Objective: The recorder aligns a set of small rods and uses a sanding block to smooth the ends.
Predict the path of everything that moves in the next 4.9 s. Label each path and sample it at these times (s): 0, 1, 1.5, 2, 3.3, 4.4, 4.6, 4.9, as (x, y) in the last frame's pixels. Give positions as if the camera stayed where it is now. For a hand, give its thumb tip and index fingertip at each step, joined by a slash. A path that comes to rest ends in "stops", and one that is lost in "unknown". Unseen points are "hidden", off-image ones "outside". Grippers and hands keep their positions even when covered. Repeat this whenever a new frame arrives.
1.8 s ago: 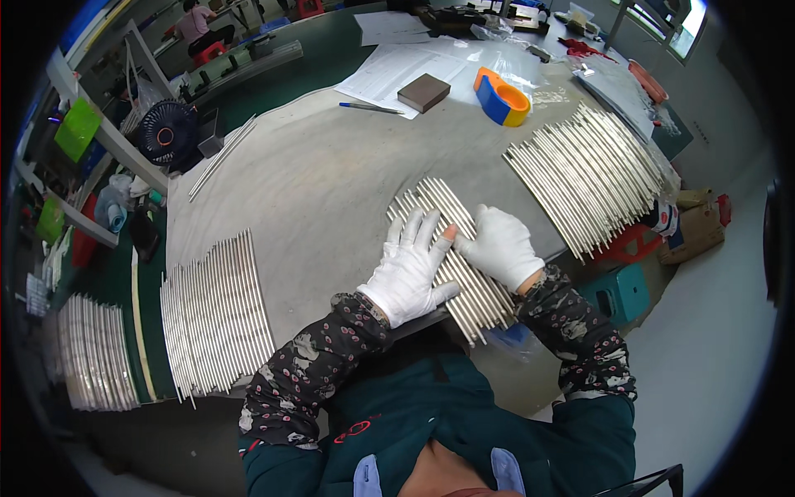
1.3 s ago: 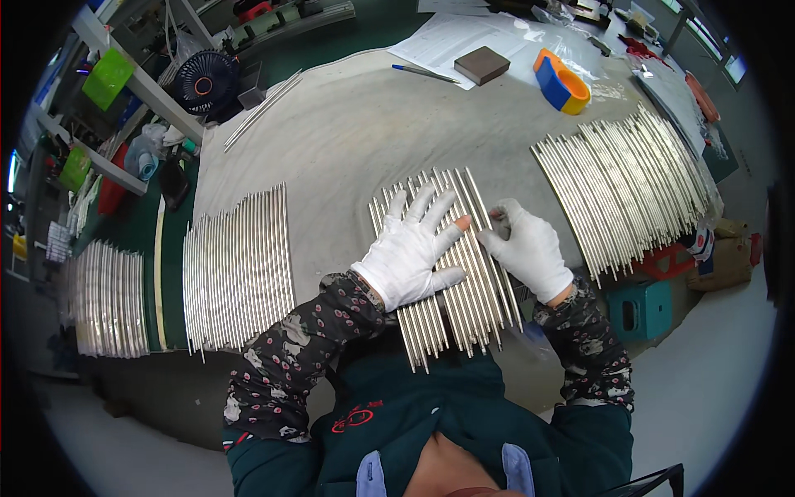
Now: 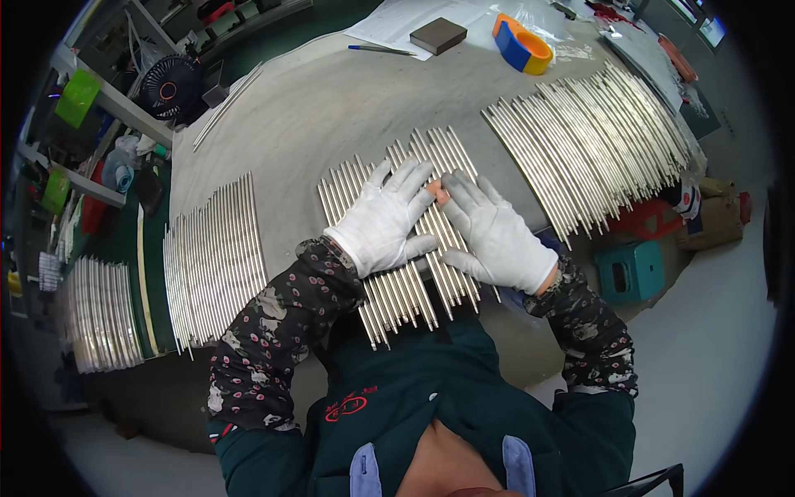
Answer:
left hand: (433, 239)/(432, 180) (434, 159)/(435, 126) (418, 195)/(434, 145) (406, 213)/(421, 164) (369, 206)/(376, 164) (464, 198)/(470, 154) (468, 194)/(477, 153) (424, 212)/(443, 168)
right hand: (444, 251)/(445, 192) (465, 365)/(452, 351) (435, 374)/(415, 354) (405, 380)/(376, 358) (403, 358)/(377, 329) (465, 326)/(454, 301) (515, 277)/(504, 277) (542, 245)/(556, 209)

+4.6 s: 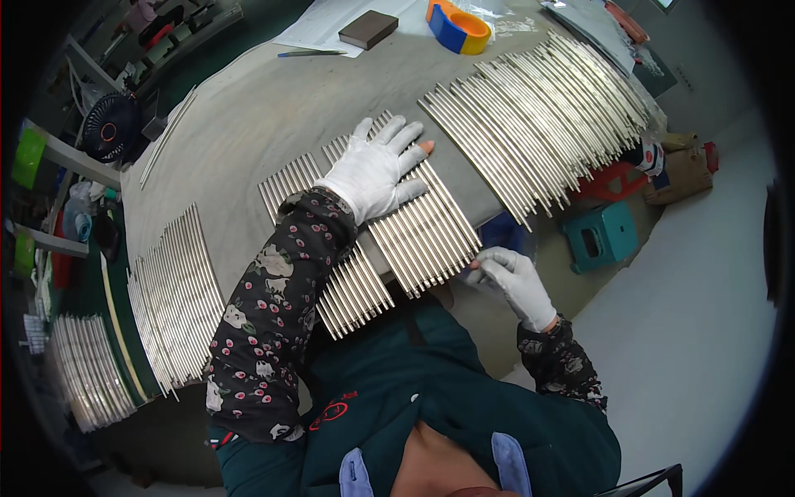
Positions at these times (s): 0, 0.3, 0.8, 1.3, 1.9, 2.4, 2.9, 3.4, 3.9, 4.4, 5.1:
set of thin metal rods: (373, 230) (363, 233) (349, 244) (366, 237) (372, 239) (369, 237) (374, 231) (381, 240) (380, 236) (377, 237) (372, 235)
left hand: (420, 187)/(424, 144) (377, 213)/(391, 164) (355, 229)/(368, 169) (390, 153)/(387, 107) (383, 149)/(394, 120) (381, 153)/(393, 125) (407, 129)/(409, 92) (409, 146)/(422, 116) (413, 148)/(419, 120) stops
right hand: (483, 264)/(471, 266) (505, 229)/(515, 190) (462, 245)/(474, 186) (462, 294)/(453, 218) (456, 287)/(456, 220) (473, 245)/(494, 191) (480, 263)/(476, 207) (482, 277)/(477, 214) (474, 270)/(477, 217) (484, 266)/(497, 226) (496, 253)/(509, 235)

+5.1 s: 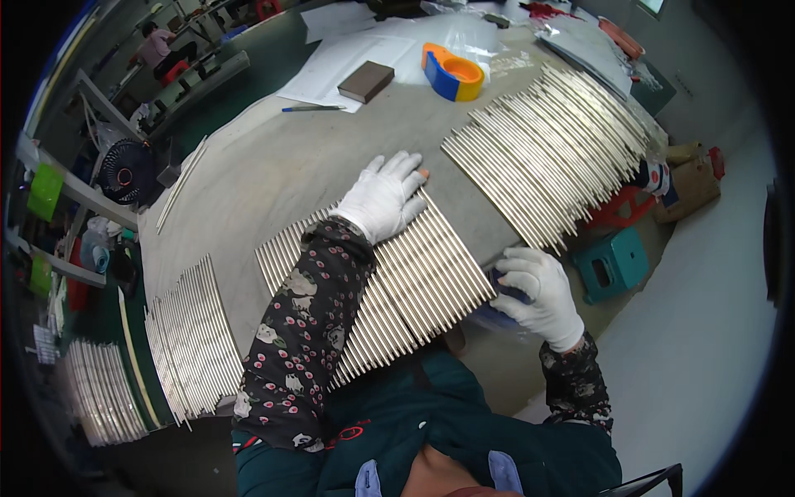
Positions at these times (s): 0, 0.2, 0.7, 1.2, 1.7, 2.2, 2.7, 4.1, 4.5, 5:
brown sanding block: (366, 81) (366, 81) (372, 85) (376, 86) (479, 195) (530, 256) (529, 293) (484, 277) (519, 329) (511, 313)
left hand: (420, 202)/(421, 173) (425, 211)/(425, 180) (442, 214)/(437, 181) (444, 221)/(439, 192) (424, 203)/(422, 170) (439, 210)/(434, 174) (442, 207)/(432, 170) (443, 212)/(429, 169) (440, 212)/(426, 169) (421, 194)/(396, 150)
right hand: (497, 301)/(508, 284) (499, 249)/(507, 226) (398, 99)/(380, 69) (378, 95)/(360, 77) (476, 216)/(494, 160) (517, 282)/(532, 232) (517, 318)/(535, 269) (478, 304)/(482, 257) (514, 356)/(518, 315) (502, 342)/(507, 299)

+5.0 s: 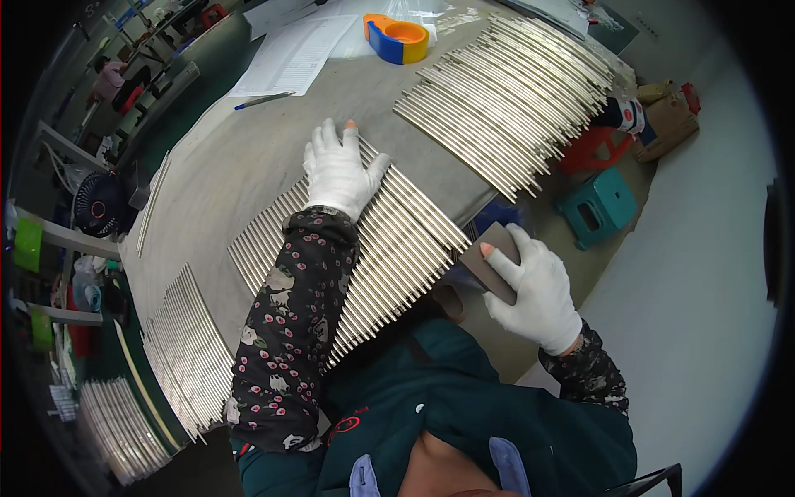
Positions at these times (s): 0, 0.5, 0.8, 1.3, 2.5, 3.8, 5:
set of thin metal rods: (354, 251) (353, 248) (350, 244) (350, 240) (357, 233) (355, 236) (358, 241)
brown sanding block: (494, 262) (504, 261) (507, 242) (448, 297) (460, 289) (520, 249) (428, 305)
left hand: (384, 160)/(352, 122) (405, 193)/(392, 151) (426, 209)/(415, 172) (430, 205)/(416, 170) (443, 195)/(435, 156) (442, 196)/(433, 158) (367, 265)/(358, 212)
right hand: (493, 295)/(489, 250) (499, 293)/(497, 247) (500, 269)/(506, 222) (467, 309)/(456, 262) (465, 310)/(457, 265) (508, 274)/(516, 228) (432, 330)/(414, 289)

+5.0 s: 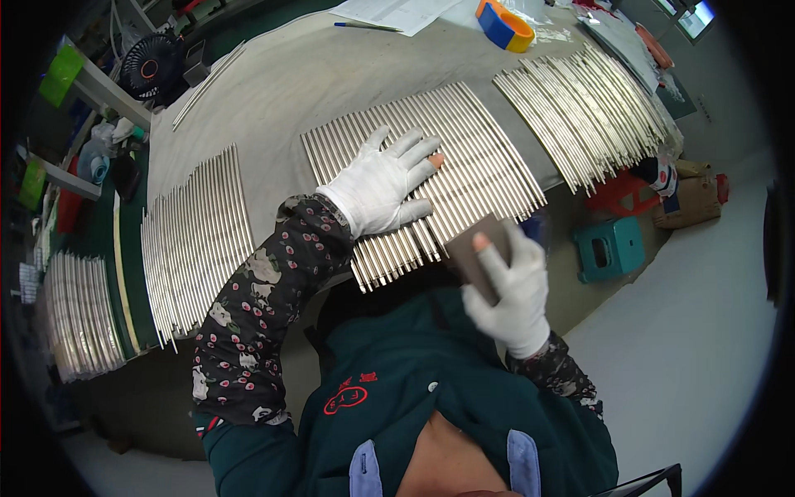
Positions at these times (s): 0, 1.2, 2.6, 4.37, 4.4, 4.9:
set of thin metal rods: (425, 180) (427, 179) (417, 175) (408, 187) stops
brown sanding block: (482, 257) (443, 268) (535, 225) (524, 202) (525, 197) (559, 97)
left hand: (427, 205)/(433, 155) (438, 204)/(443, 153) (432, 315)/(452, 252) (405, 303)/(408, 238) (406, 303)/(409, 238) (393, 293)/(396, 241)
right hand: (472, 286)/(479, 235) (442, 296)/(439, 243) (531, 254)/(543, 201) (522, 230)/(529, 178) (523, 227)/(530, 175) (550, 109)/(565, 93)

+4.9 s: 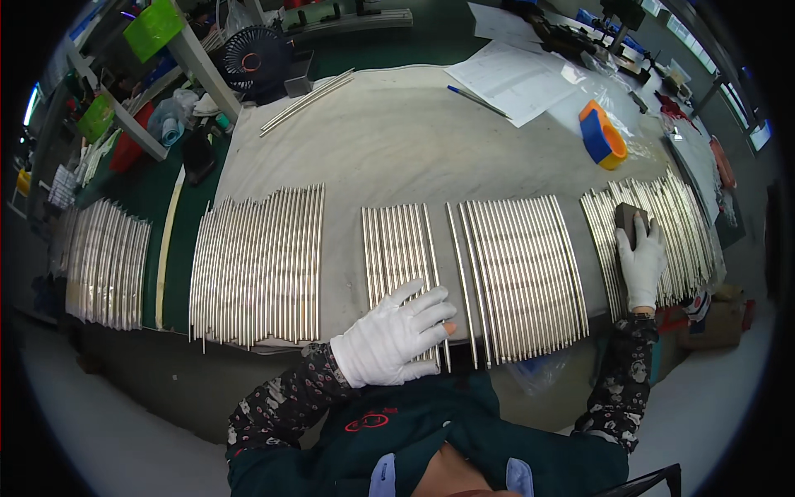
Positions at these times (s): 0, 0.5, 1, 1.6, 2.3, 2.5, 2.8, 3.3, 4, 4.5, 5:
brown sanding block: (634, 225) (637, 245) stops
single thin metal rod: hidden hidden hidden hidden hidden hidden hidden hidden (490, 278) (530, 275) (561, 285)
left hand: (432, 373)/(452, 331) (432, 371)/(436, 337) (424, 361)/(424, 329) (427, 363)/(427, 329) (465, 386)/(502, 331) (463, 386)/(499, 332) (463, 291)/(472, 250) (466, 219)/(466, 196) (471, 215)/(465, 199) (493, 220)/(478, 217) (562, 223)/(559, 228)
right hand: (621, 233)/(639, 219) (516, 343)/(531, 281) (464, 364)/(467, 304) (510, 344)/(531, 281) (504, 351)/(517, 292) (497, 353)/(512, 296) (497, 379)/(506, 328) (496, 371)/(504, 339) (498, 365)/(504, 351) (567, 347)/(569, 338) (561, 355)/(564, 344)

